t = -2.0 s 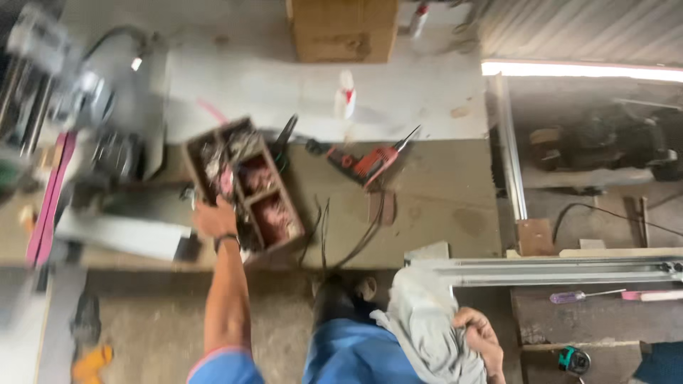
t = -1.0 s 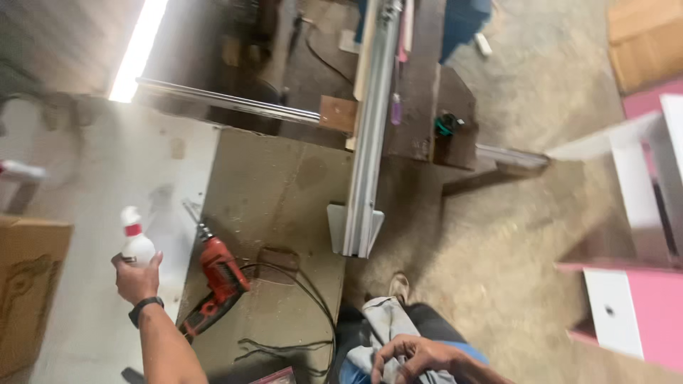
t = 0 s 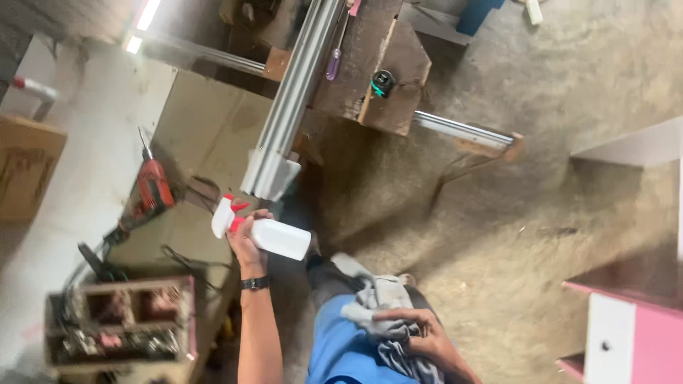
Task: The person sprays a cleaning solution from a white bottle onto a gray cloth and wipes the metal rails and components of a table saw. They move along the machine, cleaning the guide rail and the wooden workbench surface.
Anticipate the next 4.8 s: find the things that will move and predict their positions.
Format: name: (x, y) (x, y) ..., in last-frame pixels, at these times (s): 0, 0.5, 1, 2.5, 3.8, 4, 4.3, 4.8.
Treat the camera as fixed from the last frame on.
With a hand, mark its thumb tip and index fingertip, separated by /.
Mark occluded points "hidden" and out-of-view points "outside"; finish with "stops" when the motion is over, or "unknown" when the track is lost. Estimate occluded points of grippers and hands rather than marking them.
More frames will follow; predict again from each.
white spray bottle with red trigger: (267, 234) (324, 227) (421, 132) (431, 65) (368, 89) (364, 88) (365, 91) (320, 68)
gray cloth: (384, 318) (462, 286) (559, 156) (466, 48) (412, 34) (407, 27) (415, 30) (396, 16)
left hand: (253, 217)/(243, 205) (304, 217)/(295, 200) (423, 120)/(414, 106) (439, 63)/(436, 42) (380, 67)/(374, 51) (378, 64)/(373, 53) (383, 59)/(375, 43) (352, 51)/(344, 41)
right hand: (404, 350)/(375, 317) (474, 301)/(492, 272) (562, 142)/(539, 123) outside/(424, 11) outside outside outside outside

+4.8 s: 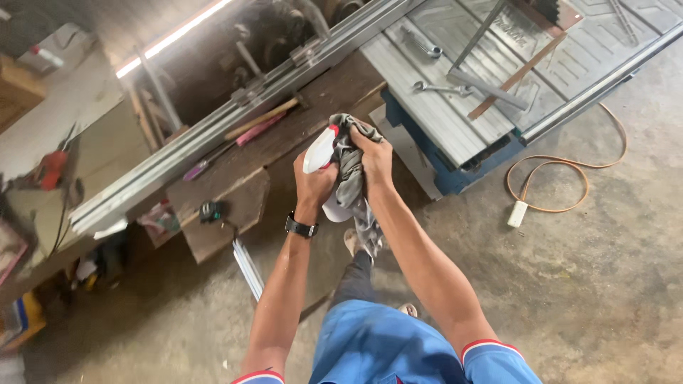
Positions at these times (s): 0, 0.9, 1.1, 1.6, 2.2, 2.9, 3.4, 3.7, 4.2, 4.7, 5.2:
white spray bottle with red trigger: (328, 141) (333, 64) (327, 62) (339, 57) stops
gray cloth: (354, 176) (370, 46) (387, 43) (383, 45) (385, 31) (385, 28) (383, 35) (378, 37) (377, 41) (378, 37) (383, 35)
left hand: (335, 165)/(333, 153) (344, 56)/(337, 43) (332, 53)/(327, 43) (330, 78)/(307, 59) outside outside stops
right hand: (340, 127)/(342, 125) (389, 14)/(386, 17) (412, 4)/(410, 8) outside/(419, 2) outside outside outside outside outside outside outside

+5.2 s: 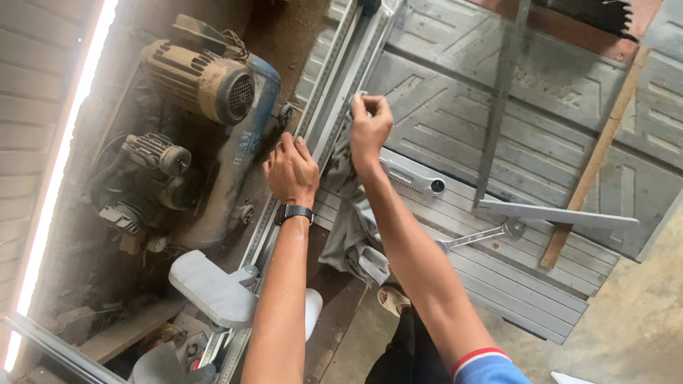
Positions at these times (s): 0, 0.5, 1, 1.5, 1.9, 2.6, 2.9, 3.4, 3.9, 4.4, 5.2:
gray cloth: (350, 219) (342, 227) (348, 221) (358, 235) (356, 219) (384, 179) (385, 172) (382, 164) (377, 176) (364, 185) (362, 219)
right hand: (355, 98)/(358, 101) (344, 121)/(346, 125) (361, 102)/(359, 104) (345, 134)/(354, 116) (353, 123)/(365, 89) (380, 56)/(404, 0) (378, 58)/outside (398, 22)/outside (376, 63)/outside (348, 123)/(371, 65) (368, 96)/(388, 54)

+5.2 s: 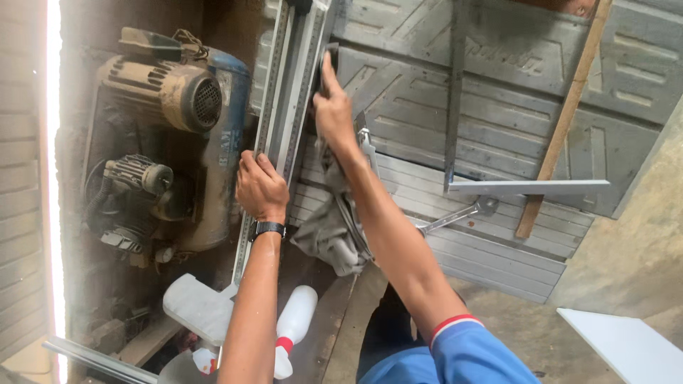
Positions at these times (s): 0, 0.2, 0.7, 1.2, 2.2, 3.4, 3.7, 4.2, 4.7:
gray cloth: (333, 222) (336, 232) (336, 233) (339, 247) (332, 242) (330, 235) (330, 234) (325, 237) (327, 232)
right hand: (318, 99)/(330, 52) (307, 167)/(310, 113) (308, 185)/(305, 133) (299, 206)/(300, 149) (299, 184)/(298, 130) (312, 131)/(312, 128) (305, 118)/(310, 112) (305, 112)/(306, 120) (307, 95)/(309, 106)

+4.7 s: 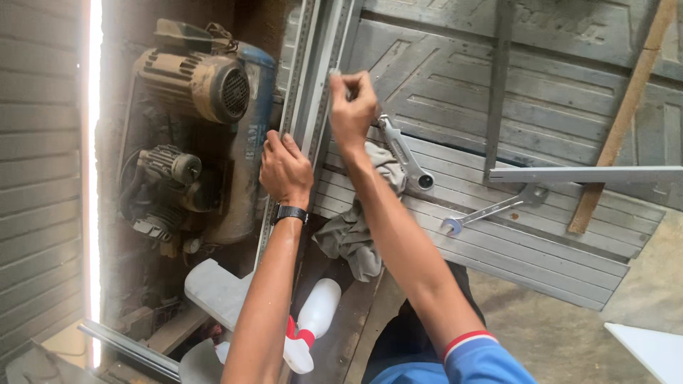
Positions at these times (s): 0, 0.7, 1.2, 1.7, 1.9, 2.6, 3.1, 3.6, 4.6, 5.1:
gray cloth: (354, 222) (376, 206) (364, 188) (375, 135) (379, 133) (370, 141) (369, 147) (364, 135) (365, 136) (360, 157)
right hand: (336, 74)/(338, 85) (323, 139)/(333, 118) (356, 49)/outside outside (369, 10)/outside (374, 6)/outside (378, 6)/outside outside outside outside

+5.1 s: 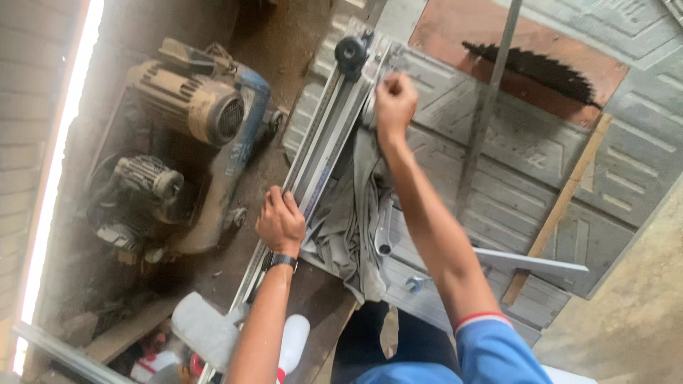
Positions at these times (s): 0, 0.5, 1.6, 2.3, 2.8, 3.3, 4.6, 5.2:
gray cloth: (348, 219) (353, 205) outside outside outside outside outside (286, 382)
left hand: (286, 192)/(282, 193) (286, 193)/(283, 193) outside outside outside outside outside outside
right hand: (382, 83)/(382, 84) (385, 76)/(385, 80) outside outside outside outside outside outside

